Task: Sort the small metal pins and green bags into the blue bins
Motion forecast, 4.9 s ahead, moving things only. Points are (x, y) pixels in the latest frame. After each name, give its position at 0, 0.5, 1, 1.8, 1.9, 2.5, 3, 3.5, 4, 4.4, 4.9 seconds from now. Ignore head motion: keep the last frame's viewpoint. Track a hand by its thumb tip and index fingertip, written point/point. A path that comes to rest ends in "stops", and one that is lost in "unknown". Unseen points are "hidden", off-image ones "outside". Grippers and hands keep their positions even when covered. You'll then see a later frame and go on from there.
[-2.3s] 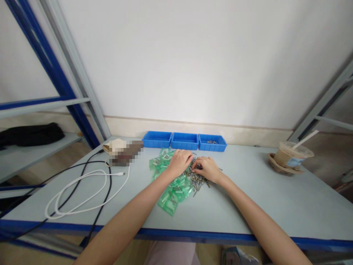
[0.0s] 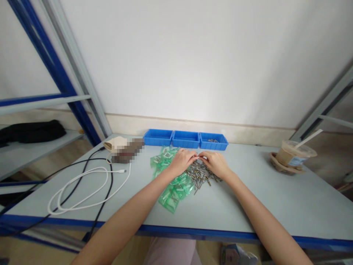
small metal pin: hidden hidden hidden hidden hidden hidden hidden hidden (198, 162) (198, 158) (198, 155)
left hand: (198, 157)/(197, 158) (198, 158)/(196, 160) (197, 157)/(196, 159) (197, 156)/(193, 161) (195, 153)/(191, 161) (193, 151)/(188, 159) (194, 153)/(189, 160) (195, 154)/(191, 161) (195, 156)/(191, 160) (196, 160)/(196, 158) (196, 156)/(196, 156)

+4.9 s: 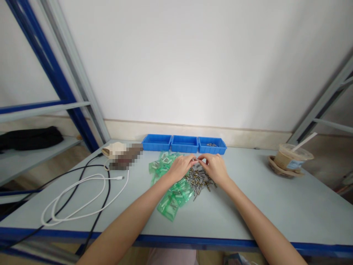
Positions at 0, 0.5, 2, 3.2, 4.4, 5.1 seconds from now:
left hand: (195, 161)/(195, 161) (195, 160)/(193, 163) (196, 161)/(195, 165) (191, 155)/(186, 168) (193, 161)/(196, 162) (195, 162)/(195, 163)
right hand: (198, 161)/(198, 161) (197, 162)/(197, 162) (200, 159)/(199, 161) (211, 144)/(209, 142) (196, 163)/(197, 160) (198, 159)/(199, 158)

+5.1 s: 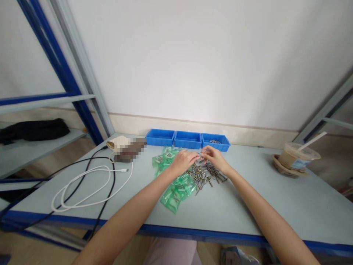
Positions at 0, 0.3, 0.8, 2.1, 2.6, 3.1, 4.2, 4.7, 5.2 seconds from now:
left hand: (198, 158)/(198, 159) (198, 156)/(198, 157) (197, 156)/(195, 159) (198, 156)/(197, 157) (197, 156)/(198, 157) (198, 156)/(197, 160) (197, 155)/(195, 160) (193, 150)/(191, 159) (195, 153)/(192, 160)
right hand: (201, 155)/(202, 153) (201, 156)/(200, 156) (201, 159)/(198, 157) (201, 158)/(198, 157) (201, 158)/(199, 158) (201, 159)/(197, 154) (199, 158)/(197, 156) (211, 141)/(210, 140) (206, 162)/(205, 162)

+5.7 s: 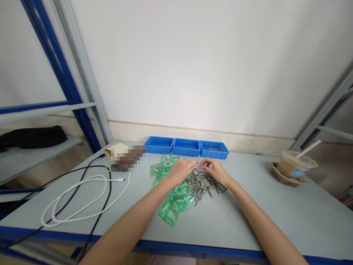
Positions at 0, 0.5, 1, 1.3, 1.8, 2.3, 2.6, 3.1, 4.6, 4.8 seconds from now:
small metal pin: (199, 165) (199, 165) (199, 165) (198, 164) (198, 165) (199, 165) (199, 165) (199, 165) (199, 165) (204, 151)
left hand: (196, 167)/(198, 163) (198, 167)/(197, 167) (198, 166)/(197, 166) (197, 165)/(196, 167) (198, 166)/(196, 168) (198, 166)/(197, 168) (198, 166)/(196, 169) (198, 166)/(195, 168) (197, 164)/(193, 171) (195, 161)/(191, 168)
right hand: (201, 166)/(200, 166) (201, 167)/(200, 167) (201, 167)/(199, 166) (200, 168)/(198, 166) (201, 168)/(198, 166) (200, 167)/(199, 166) (200, 166)/(198, 166) (199, 167)/(197, 167) (200, 167)/(198, 167) (206, 153)/(204, 153)

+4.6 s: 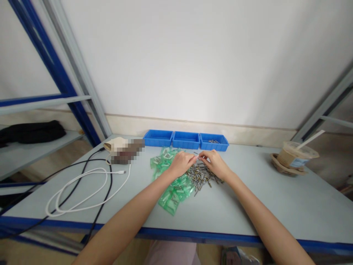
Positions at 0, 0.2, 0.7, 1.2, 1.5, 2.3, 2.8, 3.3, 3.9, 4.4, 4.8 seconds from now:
small metal pin: (199, 158) (204, 144) hidden hidden hidden hidden hidden hidden hidden hidden hidden
left hand: (197, 157)/(193, 163) (194, 154)/(191, 161) (194, 155)/(191, 161) (197, 163)/(195, 161) (197, 159)/(195, 158) (197, 159)/(195, 158) (197, 159)/(196, 156) (198, 159)/(196, 157) stops
right hand: (199, 159)/(197, 159) (205, 145)/(204, 146) (202, 163)/(202, 162) (201, 158)/(199, 161) stops

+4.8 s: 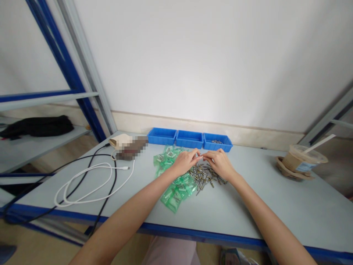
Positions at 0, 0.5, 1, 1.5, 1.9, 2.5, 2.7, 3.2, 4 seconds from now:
left hand: (202, 158)/(200, 158) (199, 154)/(197, 161) (196, 153)/(197, 153) (197, 155)/(198, 155) (197, 156)/(198, 157) (198, 157)/(198, 157) (199, 159)/(201, 156) stops
right hand: (204, 157)/(201, 159) (204, 155)/(201, 153) (217, 147)/(214, 145) (211, 160)/(207, 158) (211, 159)/(208, 161) (210, 165)/(209, 166) (207, 162)/(206, 163) (204, 157)/(202, 155) (204, 159)/(202, 159)

